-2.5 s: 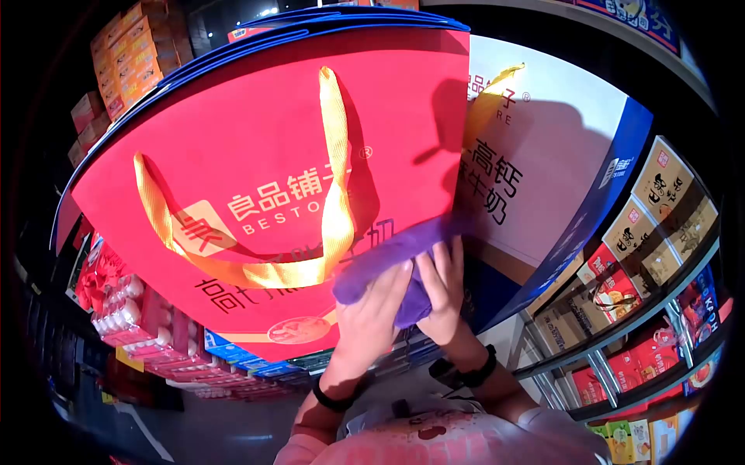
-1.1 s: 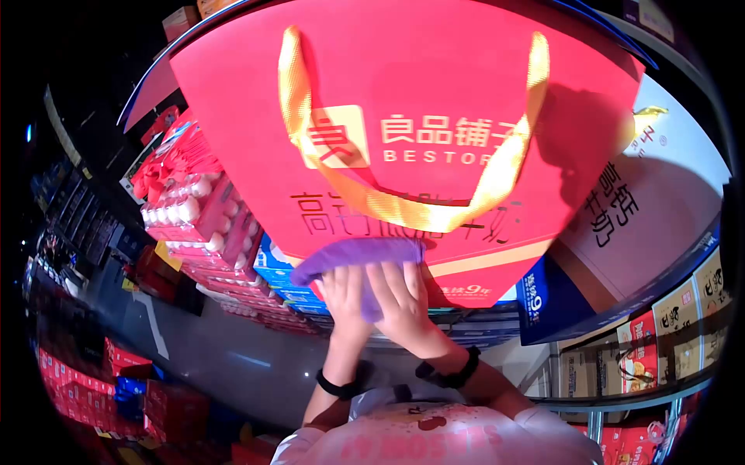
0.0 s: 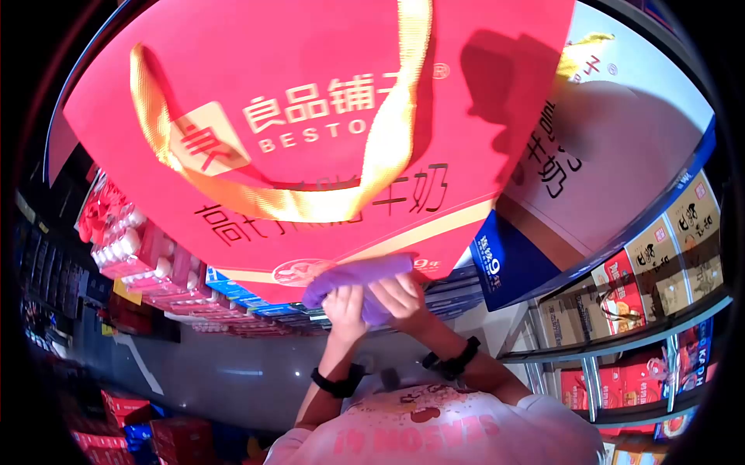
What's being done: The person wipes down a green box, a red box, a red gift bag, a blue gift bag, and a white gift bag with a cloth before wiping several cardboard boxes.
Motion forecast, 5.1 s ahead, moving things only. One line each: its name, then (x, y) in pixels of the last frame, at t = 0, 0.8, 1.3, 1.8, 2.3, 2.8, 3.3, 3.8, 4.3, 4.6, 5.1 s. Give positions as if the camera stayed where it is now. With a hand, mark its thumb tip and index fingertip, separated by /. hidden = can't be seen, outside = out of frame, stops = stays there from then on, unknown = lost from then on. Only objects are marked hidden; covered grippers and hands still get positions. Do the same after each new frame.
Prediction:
purple cloth: (360, 284) (423, 273) (530, 293) (537, 285) (579, 268) (590, 258) (590, 253) (567, 265) (587, 253) (585, 243) (569, 200)
left hand: (370, 296)/(354, 274) (433, 297)/(421, 274) (517, 313)/(541, 292) (532, 294)/(549, 275) (576, 293)/(594, 271) (593, 283)/(601, 259) (586, 279)/(606, 248) (565, 281)/(580, 258) (597, 255)/(601, 236) (578, 248)/(577, 233) (574, 220)/(577, 209)
right hand: (380, 298)/(370, 279) (434, 303)/(436, 283) (539, 305)/(546, 284) (528, 292)/(543, 271) (577, 290)/(592, 256) (590, 284)/(604, 246) (593, 271)/(599, 232) (570, 275)/(569, 246) (571, 269)/(576, 233) (589, 236)/(593, 231) (585, 206)/(588, 195)

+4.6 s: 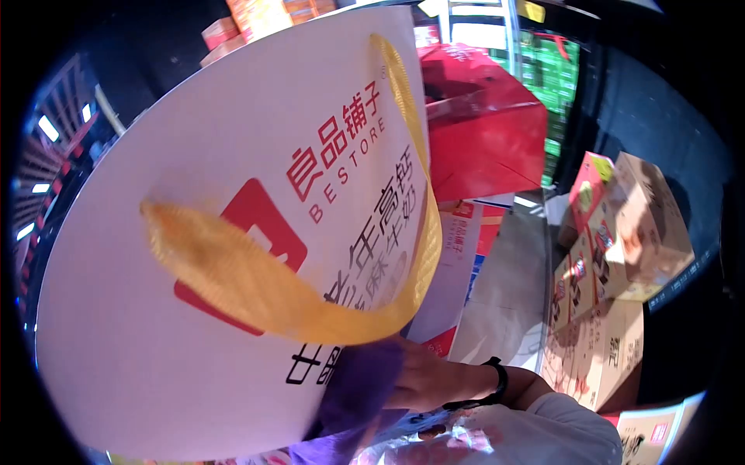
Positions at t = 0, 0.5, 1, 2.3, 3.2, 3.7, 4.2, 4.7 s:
purple cloth: (355, 395) (354, 336) (400, 327) (397, 238) (394, 352) (387, 392) (418, 328) (414, 360)
left hand: (374, 395)/(360, 378) (390, 366)/(357, 353) (398, 375)/(379, 363) (420, 264)/(409, 236) (409, 369)/(389, 355) (406, 396)/(380, 394) (444, 353)/(418, 325) (438, 381)/(409, 360)
right hand: (381, 395)/(353, 390) (393, 361)/(367, 349) (418, 331)/(400, 324) (428, 254)/(406, 218) (422, 344)/(393, 345) (417, 377)/(389, 383) (452, 314)/(421, 317) (445, 338)/(412, 344)

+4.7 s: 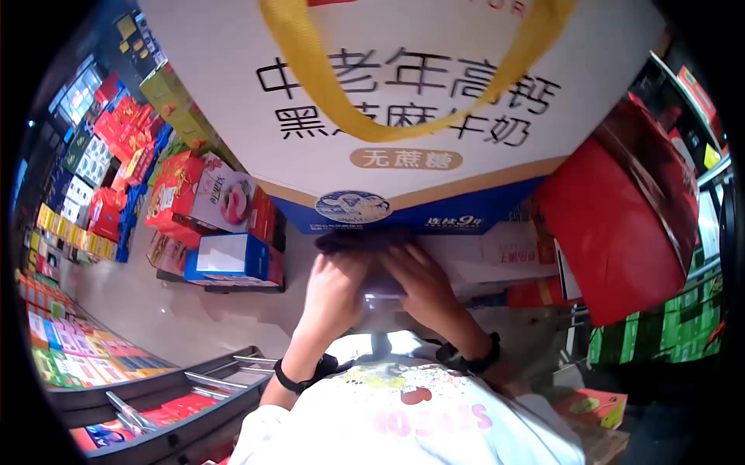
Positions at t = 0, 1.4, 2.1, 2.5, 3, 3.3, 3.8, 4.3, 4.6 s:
purple cloth: (370, 256) (336, 222) (453, 223) (323, 207) (475, 209) (399, 181) (373, 163) (426, 139) (314, 87)
left hand: (356, 288)/(369, 249) (325, 266)/(328, 215) (421, 258)/(451, 220) (324, 252)/(316, 203) (442, 247)/(482, 203) (375, 225)/(390, 170) (367, 203)/(372, 146) (367, 205)/(399, 121) (305, 145)/(292, 71)
right hand: (406, 281)/(387, 247) (349, 263)/(344, 227) (461, 257)/(478, 209) (355, 246)/(347, 205) (490, 243)/(506, 199) (429, 221)/(436, 170) (403, 210)/(406, 152) (445, 184)/(457, 108) (372, 150)/(352, 66)

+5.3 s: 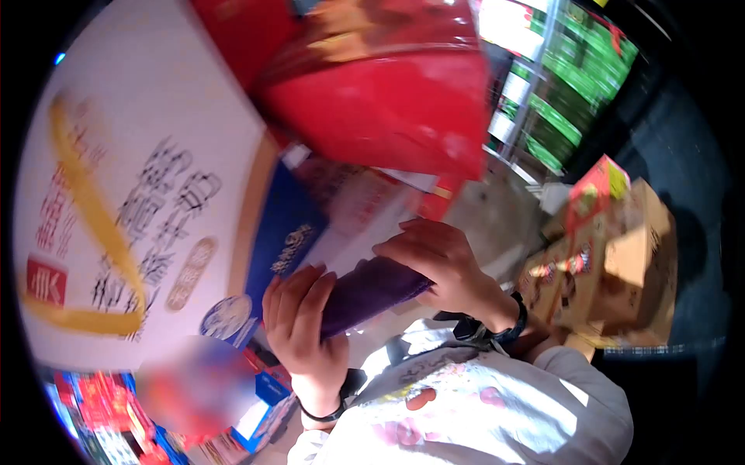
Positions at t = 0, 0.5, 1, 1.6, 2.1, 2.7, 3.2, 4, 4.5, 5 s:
purple cloth: (367, 293) (544, 244) (667, 270) (660, 276) (656, 255) (656, 226) (657, 246) (652, 296) (667, 318) (655, 284)
left hand: (329, 313)/(331, 272) (515, 233)/(527, 221) (674, 242)/(682, 227) (648, 275)/(663, 272) (640, 243)/(659, 247) (637, 213)/(654, 218) (640, 234)/(657, 240) (629, 275)/(645, 292) (661, 305)/(666, 315) (632, 256)/(645, 277)
right hand: (400, 273)/(382, 243) (561, 255)/(567, 237) (671, 291)/(685, 288) (640, 270)/(658, 280) (638, 265)/(658, 273) (641, 224)/(655, 227) (642, 246)/(656, 248) (636, 275)/(652, 300) (655, 305)/(667, 325) (633, 267)/(655, 285)

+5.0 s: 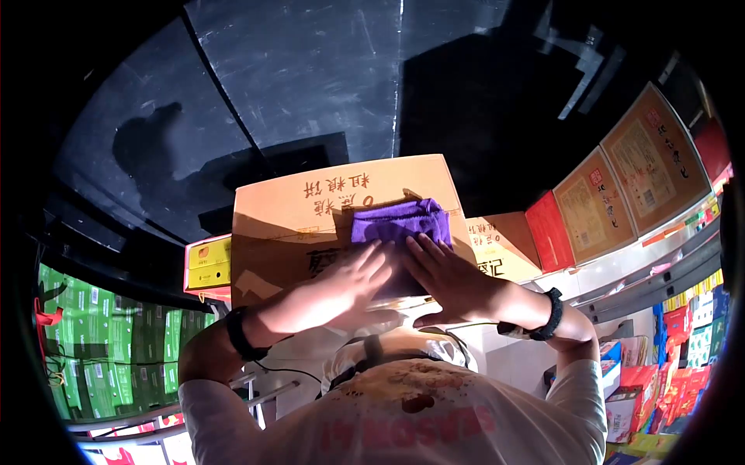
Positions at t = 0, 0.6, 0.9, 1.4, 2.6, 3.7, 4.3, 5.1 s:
purple cloth: (399, 241) (321, 189) (294, 267) (257, 211) (428, 265) (414, 188) (382, 199) (272, 220)
left hand: (385, 310)/(387, 256) (318, 217)/(313, 191) (300, 327)/(287, 278) (266, 246)/(248, 212) (376, 282)/(391, 262) (408, 207)/(401, 173) (374, 213)/(363, 173) (266, 229)/(240, 208)
right hand: (416, 317)/(409, 247) (344, 248)/(327, 186) (350, 339)/(305, 275) (289, 250)/(258, 210) (469, 284)/(462, 267) (415, 219)/(416, 176) (377, 237)/(381, 177) (274, 243)/(259, 207)

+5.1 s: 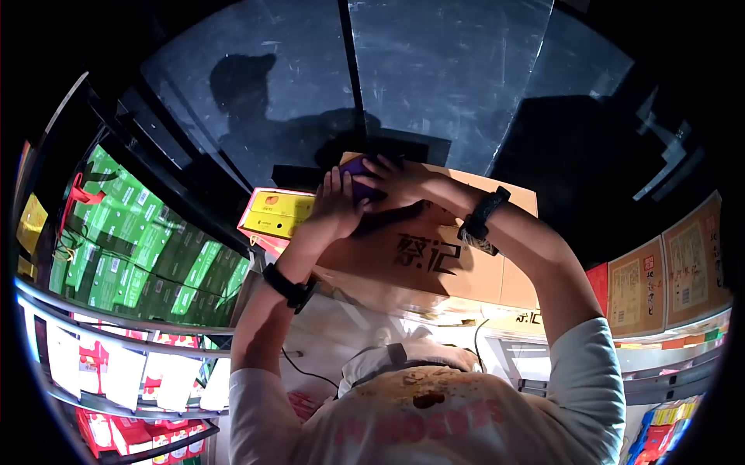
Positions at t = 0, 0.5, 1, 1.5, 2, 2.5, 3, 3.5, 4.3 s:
purple cloth: (370, 194) (361, 244) (469, 260) (507, 255) (492, 268) (398, 249) (454, 260) (498, 274) (436, 247)
left hand: (362, 199)/(343, 171) (363, 268)/(342, 233) (460, 278)/(465, 239) (499, 266)/(505, 230) (481, 278)/(490, 244) (387, 276)/(383, 242) (451, 282)/(452, 242) (490, 295)/(493, 253) (430, 266)/(427, 234)
right hand: (368, 215)/(361, 178) (376, 283)/(358, 235) (461, 307)/(469, 256) (501, 277)/(512, 237) (477, 300)/(501, 256) (393, 293)/(400, 247) (443, 299)/(460, 255) (479, 307)/(501, 264) (424, 283)/(440, 244)

